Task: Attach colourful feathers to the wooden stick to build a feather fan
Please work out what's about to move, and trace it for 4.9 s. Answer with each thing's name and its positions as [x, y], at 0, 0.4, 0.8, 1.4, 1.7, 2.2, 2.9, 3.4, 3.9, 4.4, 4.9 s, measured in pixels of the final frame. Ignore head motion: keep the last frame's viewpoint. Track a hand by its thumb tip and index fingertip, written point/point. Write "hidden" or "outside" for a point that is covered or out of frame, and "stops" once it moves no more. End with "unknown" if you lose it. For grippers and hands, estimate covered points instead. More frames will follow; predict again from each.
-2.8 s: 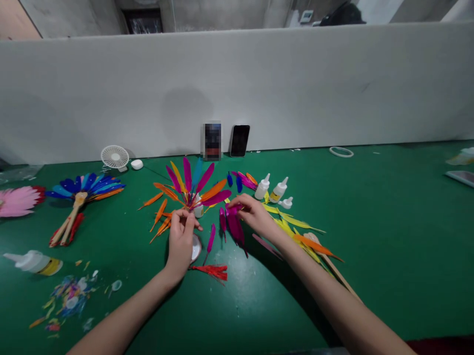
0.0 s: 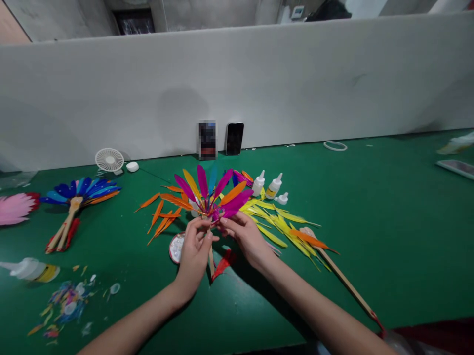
multicoloured feather fan with wooden handle and red tassel: [207, 207] [208, 207] [210, 208] [211, 209] [211, 209] [212, 209] [205, 206] [196, 204] stops
magenta feather: [236, 205] [241, 209] [243, 205] [246, 208] [247, 207] [247, 210] [262, 202] [243, 202] [236, 214] [246, 203] [245, 202]
left hand: [212, 229]/[210, 222] [212, 230]/[207, 223] [214, 231]/[208, 229] [216, 233]/[211, 234] [216, 234]/[210, 235] [216, 234]/[210, 235] [210, 228]/[204, 227] [201, 224]/[197, 221] stops
right hand: [219, 219]/[220, 217] [222, 217]/[222, 217] [222, 214]/[226, 220] [223, 216]/[229, 223] [224, 215]/[230, 223] [224, 215]/[231, 224] [241, 205]/[246, 213] [245, 215]/[247, 208] [232, 232]/[236, 235] [242, 220]/[241, 222] [237, 227]/[235, 225]

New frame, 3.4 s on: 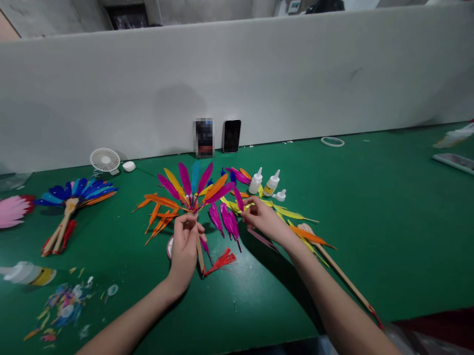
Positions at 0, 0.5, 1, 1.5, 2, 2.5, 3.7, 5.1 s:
multicoloured feather fan with wooden handle and red tassel: [193, 203] [192, 203] [192, 203] [193, 203] [195, 203] [192, 200] [205, 208] [194, 207]
magenta feather: [239, 200] [232, 212] [242, 201] stops
magenta feather: hidden hidden [225, 215] [225, 215] [238, 195] [255, 189] [240, 209] [248, 204]
left hand: [198, 224]/[194, 221] [198, 224]/[194, 221] [198, 224]/[194, 221] [199, 225]/[195, 222] [201, 225]/[197, 221] [199, 222]/[195, 215] [214, 235]/[207, 224] [205, 225]/[201, 222]
right hand: [242, 213]/[244, 207] [230, 230]/[234, 233] [240, 219]/[239, 221] [235, 225]/[233, 224] [234, 214]/[238, 216] [235, 206]/[236, 204] [219, 215]/[218, 215] [228, 209]/[228, 210]

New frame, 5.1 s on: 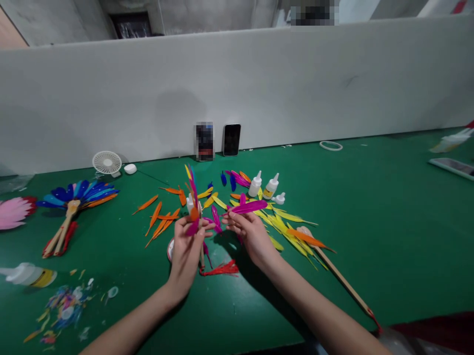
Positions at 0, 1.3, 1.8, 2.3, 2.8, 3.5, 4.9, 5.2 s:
multicoloured feather fan with wooden handle and red tassel: [195, 209] [197, 209] [205, 213] [203, 212] [190, 204] [185, 203] [163, 200] [168, 203]
magenta feather: [248, 207] [241, 208] [242, 212] [242, 211] [239, 199] [194, 238] [176, 231] [180, 230]
white glue bottle with yellow label: [191, 205] [191, 205] [191, 205] [191, 205] hidden hidden [231, 204] [235, 199]
left hand: [206, 227]/[202, 224] [208, 226]/[203, 227] [217, 230]/[210, 229] [213, 229]/[206, 229] [199, 224]/[197, 224] [206, 229]/[202, 238] [185, 216]/[182, 227] [189, 216]/[184, 228]
right hand: [228, 212]/[229, 212] [225, 214]/[228, 219] [221, 217]/[222, 222] [222, 216]/[226, 220] [228, 216]/[228, 225] [216, 232]/[220, 246] [240, 191]/[233, 203] [244, 191]/[245, 195]

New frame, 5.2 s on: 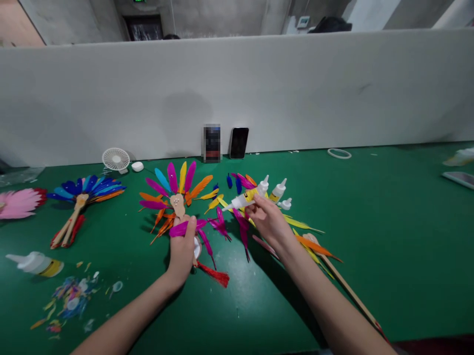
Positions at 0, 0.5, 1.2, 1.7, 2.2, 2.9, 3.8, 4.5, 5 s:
multicoloured feather fan with wooden handle and red tassel: [177, 200] [186, 202] [192, 203] [191, 203] [193, 203] [190, 202] [189, 202] [186, 200] [195, 199]
magenta feather: [187, 228] [197, 229] [200, 230] [197, 230] [199, 231] [204, 227] [203, 227] [206, 223] [213, 227]
white glue bottle with yellow label: [244, 200] [249, 201] [241, 220] [250, 211] [237, 223] [242, 221] [243, 220] [246, 217] [251, 215]
left hand: [197, 214]/[191, 226] [207, 219]/[198, 233] [210, 223]/[202, 233] [208, 223]/[200, 234] [211, 223]/[201, 234] [205, 217]/[200, 234] [207, 221]/[201, 232] [203, 219]/[201, 229] [210, 226]/[208, 229]
right hand: [253, 193]/[253, 197] [242, 203]/[240, 189] [222, 222]/[229, 220] [233, 207]/[239, 208] [220, 226]/[227, 225] [225, 224]/[232, 221] [226, 225]/[234, 222] [229, 222]/[236, 218] [235, 227]/[243, 221]

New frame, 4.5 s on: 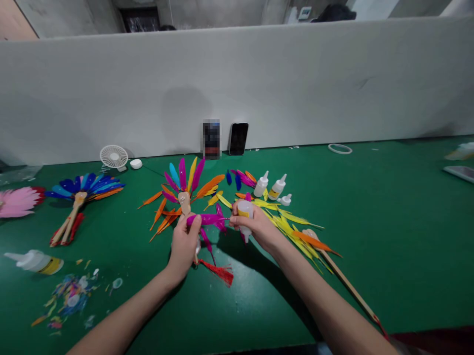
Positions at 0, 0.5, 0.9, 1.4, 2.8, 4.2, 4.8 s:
multicoloured feather fan with wooden handle and red tassel: [184, 197] [194, 196] [196, 197] [193, 196] [191, 195] [190, 196] [175, 192]
left hand: [201, 216]/[200, 226] [209, 223]/[207, 226] [208, 224]/[208, 225] [207, 222]/[208, 224] [207, 221]/[205, 228] [218, 226]/[209, 228] [189, 205]/[189, 222]

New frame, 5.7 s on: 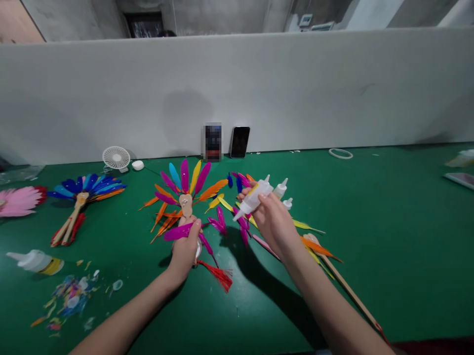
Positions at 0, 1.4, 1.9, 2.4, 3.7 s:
multicoloured feather fan with wooden handle and red tassel: [186, 199] [194, 204] [193, 203] [192, 203] hidden
white glue bottle with yellow label: [253, 199] [229, 204] [229, 205] [231, 203] [241, 199]
left hand: [200, 216]/[200, 230] [208, 222]/[205, 235] unknown
right hand: [257, 191]/[254, 188] [225, 201]/[228, 196] [225, 200]/[228, 197] [228, 199]/[230, 195] [241, 190]/[245, 193]

